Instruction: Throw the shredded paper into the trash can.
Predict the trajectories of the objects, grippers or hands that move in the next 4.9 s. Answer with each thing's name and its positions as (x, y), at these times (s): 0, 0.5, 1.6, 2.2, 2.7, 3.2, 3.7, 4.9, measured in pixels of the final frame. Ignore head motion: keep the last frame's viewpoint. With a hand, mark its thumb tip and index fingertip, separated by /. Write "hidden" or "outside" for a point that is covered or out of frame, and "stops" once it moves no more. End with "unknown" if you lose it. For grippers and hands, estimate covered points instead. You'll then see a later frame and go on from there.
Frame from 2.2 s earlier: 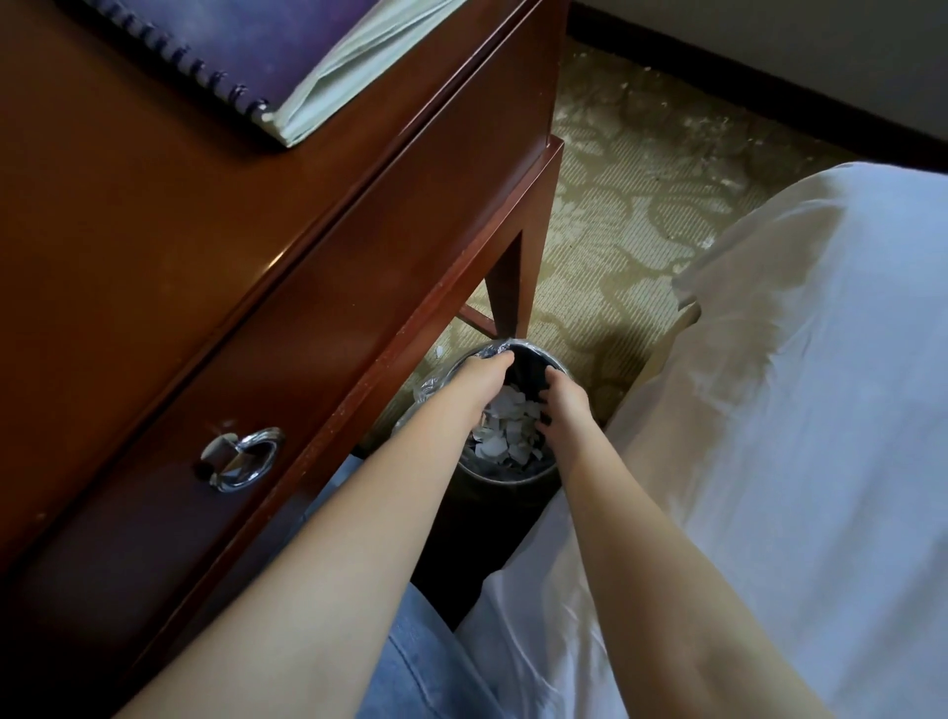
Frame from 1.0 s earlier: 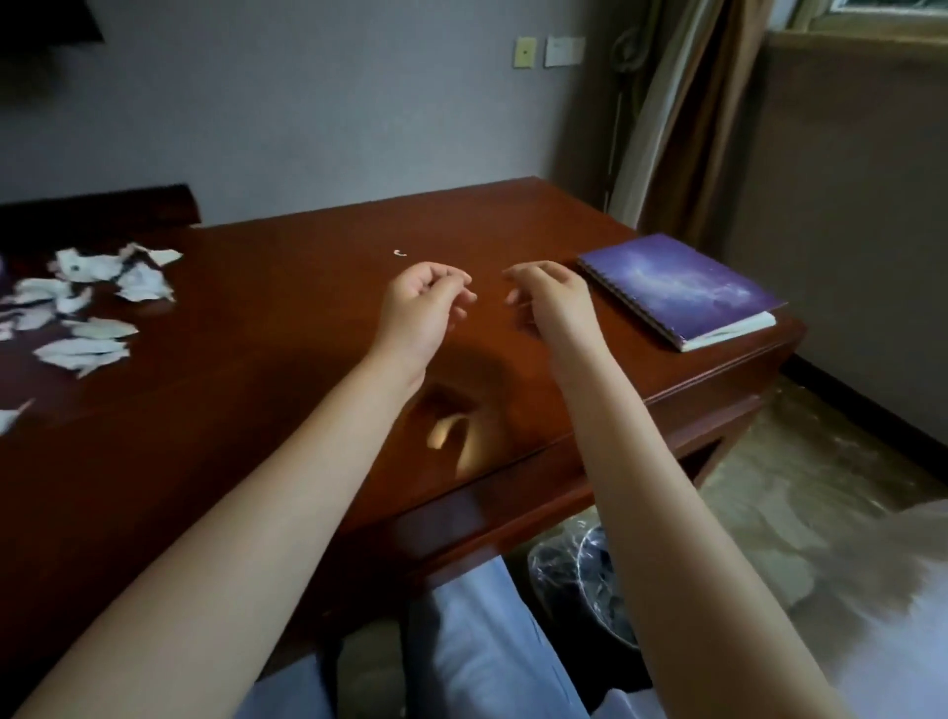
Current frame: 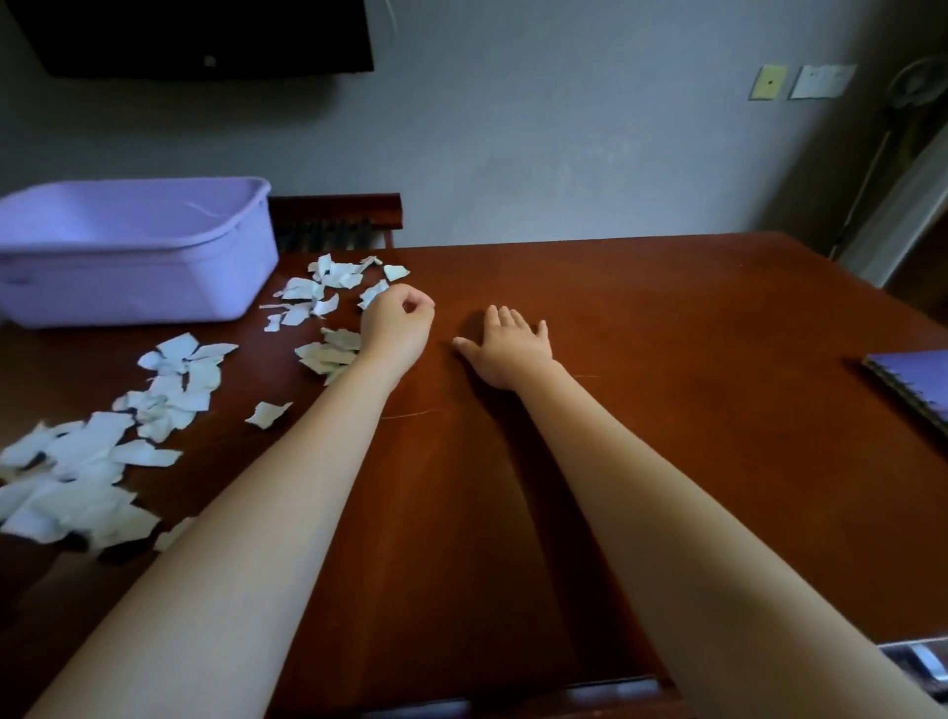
bunch of white paper scraps: (329, 354) (343, 353) (317, 317) (315, 308) (315, 305) (337, 283) (430, 328) outside
small bunch of white paper scraps: (372, 295) (376, 297) hidden (396, 274) (398, 277) (423, 272) (513, 308) hidden
left hand: (421, 296)/(430, 294) (369, 369)/(335, 306) (316, 292)/(303, 304) (327, 288)/(296, 296) (316, 289)/(298, 299) (341, 261)/(321, 267) (435, 304)/(416, 323) outside
right hand: (455, 336)/(490, 303) (377, 302)/(378, 267) (366, 317)/(391, 333) (378, 273)/(400, 262) (379, 273)/(395, 282) (402, 266)/(410, 293) (495, 303)/(492, 335) outside

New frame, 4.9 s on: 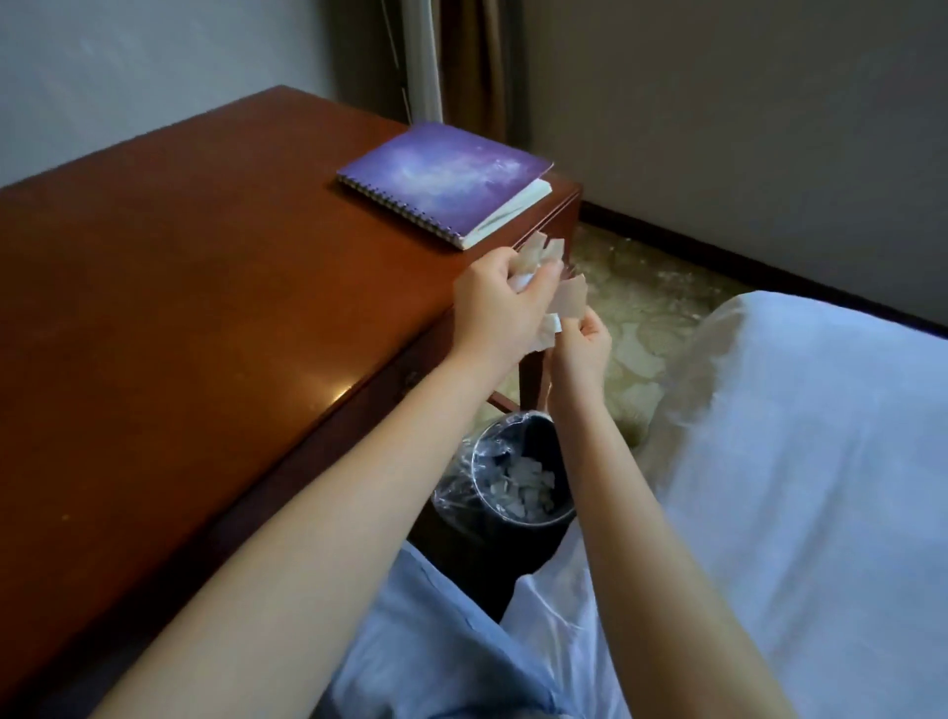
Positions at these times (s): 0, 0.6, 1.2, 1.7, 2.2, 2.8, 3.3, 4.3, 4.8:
bunch of white paper scraps: (548, 285) (536, 405) (530, 422) (534, 456) hidden hidden hidden hidden hidden
left hand: (553, 257)/(534, 289) (538, 389)/(519, 402) (541, 405)/(513, 408) (558, 411)/(526, 416) (536, 408)/(542, 417) (547, 350)/(550, 356) (297, 177)/(314, 186) outside outside
right hand: (554, 306)/(549, 319) (568, 433)/(564, 435) (560, 419)/(540, 432) (576, 425)/(562, 443) (557, 426)/(547, 428) (560, 349)/(555, 345) (390, 193)/(375, 191) outside outside

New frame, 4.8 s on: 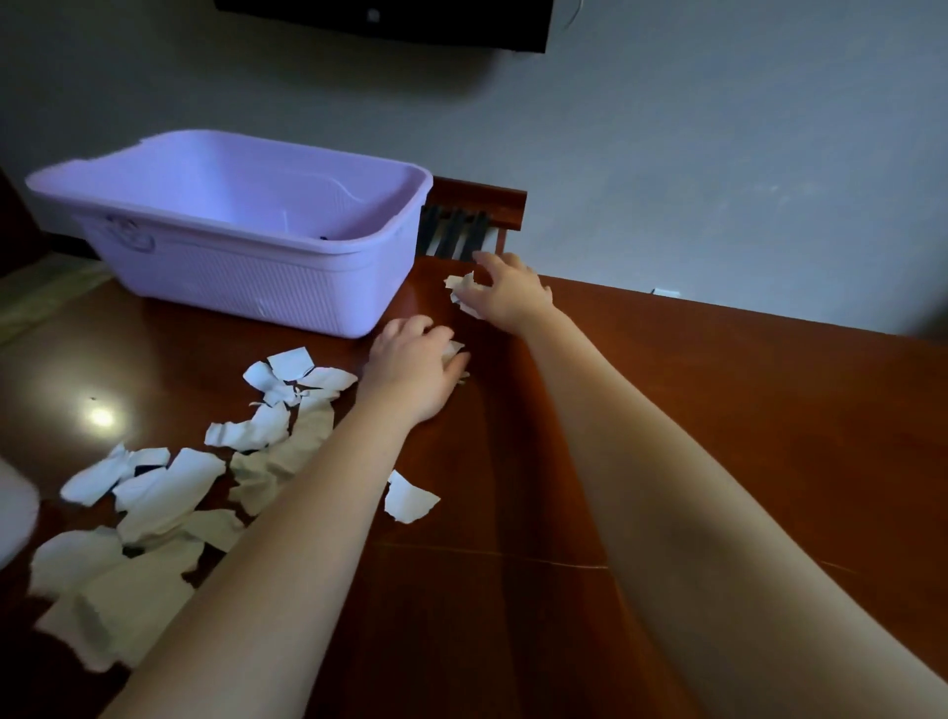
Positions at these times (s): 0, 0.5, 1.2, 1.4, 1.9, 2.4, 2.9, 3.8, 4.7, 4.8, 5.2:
small bunch of white paper scraps: (453, 353) (451, 355) (447, 358) (442, 358) (395, 321) (400, 387) (380, 365) (504, 483) outside outside outside
small bunch of white paper scraps: (464, 292) (502, 309) (573, 341) hidden hidden hidden hidden hidden hidden hidden hidden
left hand: (461, 345)/(450, 325) (455, 342)/(436, 339) (457, 345)/(441, 336) (458, 350)/(441, 346) (400, 318)/(399, 312) (424, 388)/(381, 386) (384, 335)/(383, 356) (512, 475)/(498, 488) outside unknown
right hand: (454, 280)/(475, 249) (447, 292)/(464, 292) (555, 336)/(560, 355) (564, 355)/(574, 356) (532, 376)/(535, 379) (502, 393)/(503, 398) (500, 406)/(501, 405) (611, 478)/(614, 506) unknown

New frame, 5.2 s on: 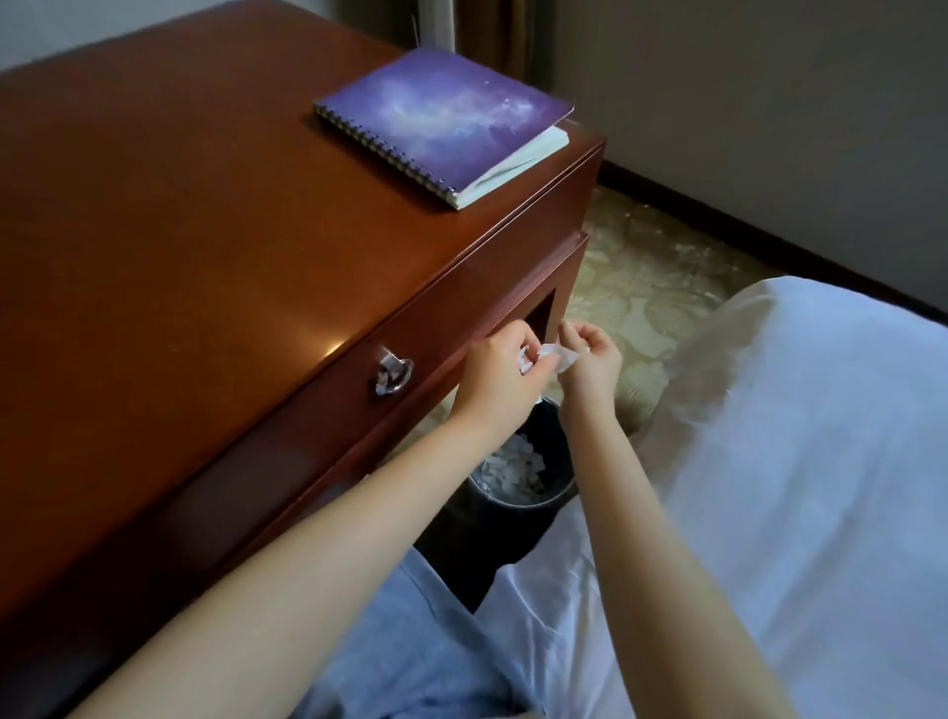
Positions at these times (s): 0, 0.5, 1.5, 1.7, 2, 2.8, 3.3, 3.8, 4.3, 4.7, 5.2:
small bunch of white paper scraps: (547, 359) (504, 407) hidden hidden hidden hidden hidden hidden hidden hidden hidden
left hand: (552, 353)/(533, 362) (499, 403)/(492, 402) (540, 398)/(524, 409) (535, 389)/(515, 401) (527, 397)/(531, 404) (496, 216)/(508, 220) outside unknown
right hand: (563, 327)/(563, 335) (527, 411)/(526, 426) (559, 410)/(547, 432) (557, 411)/(546, 427) (543, 408)/(533, 412) (525, 216)/(515, 214) outside outside outside outside outside

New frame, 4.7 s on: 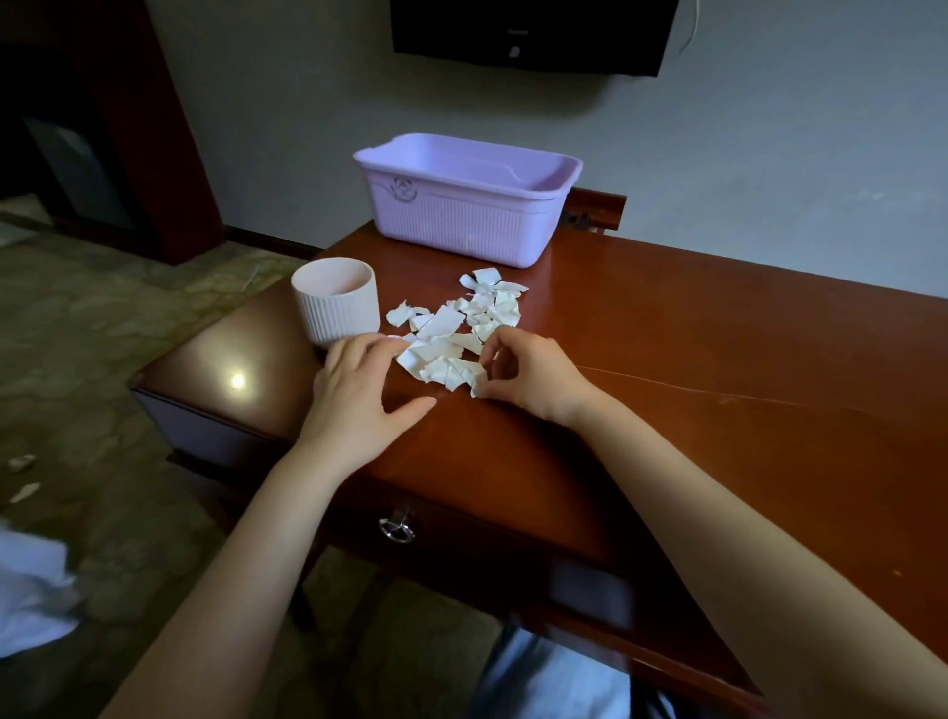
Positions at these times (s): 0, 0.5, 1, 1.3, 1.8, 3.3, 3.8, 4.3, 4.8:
bunch of large white paper scraps: (440, 366) (460, 371) (455, 369) (460, 366) (516, 311) outside outside outside outside
bunch of off-white paper scraps: (492, 311) (490, 312) (488, 316) (492, 319) (594, 306) outside outside outside outside
left hand: (438, 392)/(403, 341) (485, 364)/(458, 343) (464, 351)/(446, 340) (470, 336)/(454, 327) (520, 284)/(501, 310) outside outside outside outside
right hand: (472, 390)/(479, 363) (511, 316)/(516, 286) (492, 322)/(499, 311) (501, 318)/(509, 317) (586, 293)/(590, 306) outside outside outside outside

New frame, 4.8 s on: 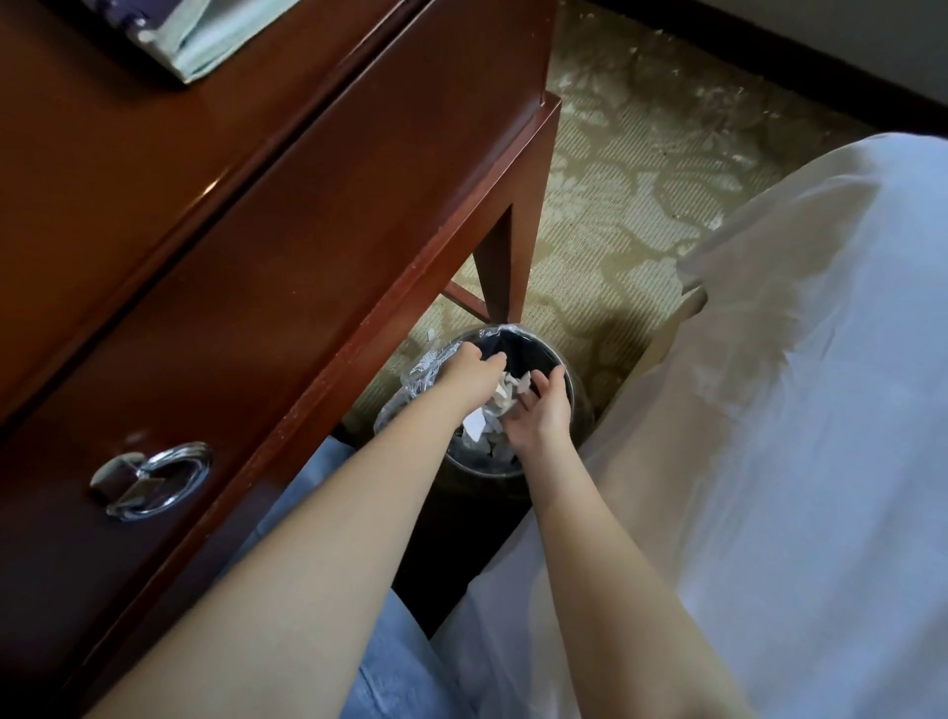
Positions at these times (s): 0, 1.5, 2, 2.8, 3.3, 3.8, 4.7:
left hand: (503, 354)/(477, 369) (342, 320)/(362, 351) unknown
right hand: (552, 364)/(524, 370) (455, 233)/(449, 225) unknown

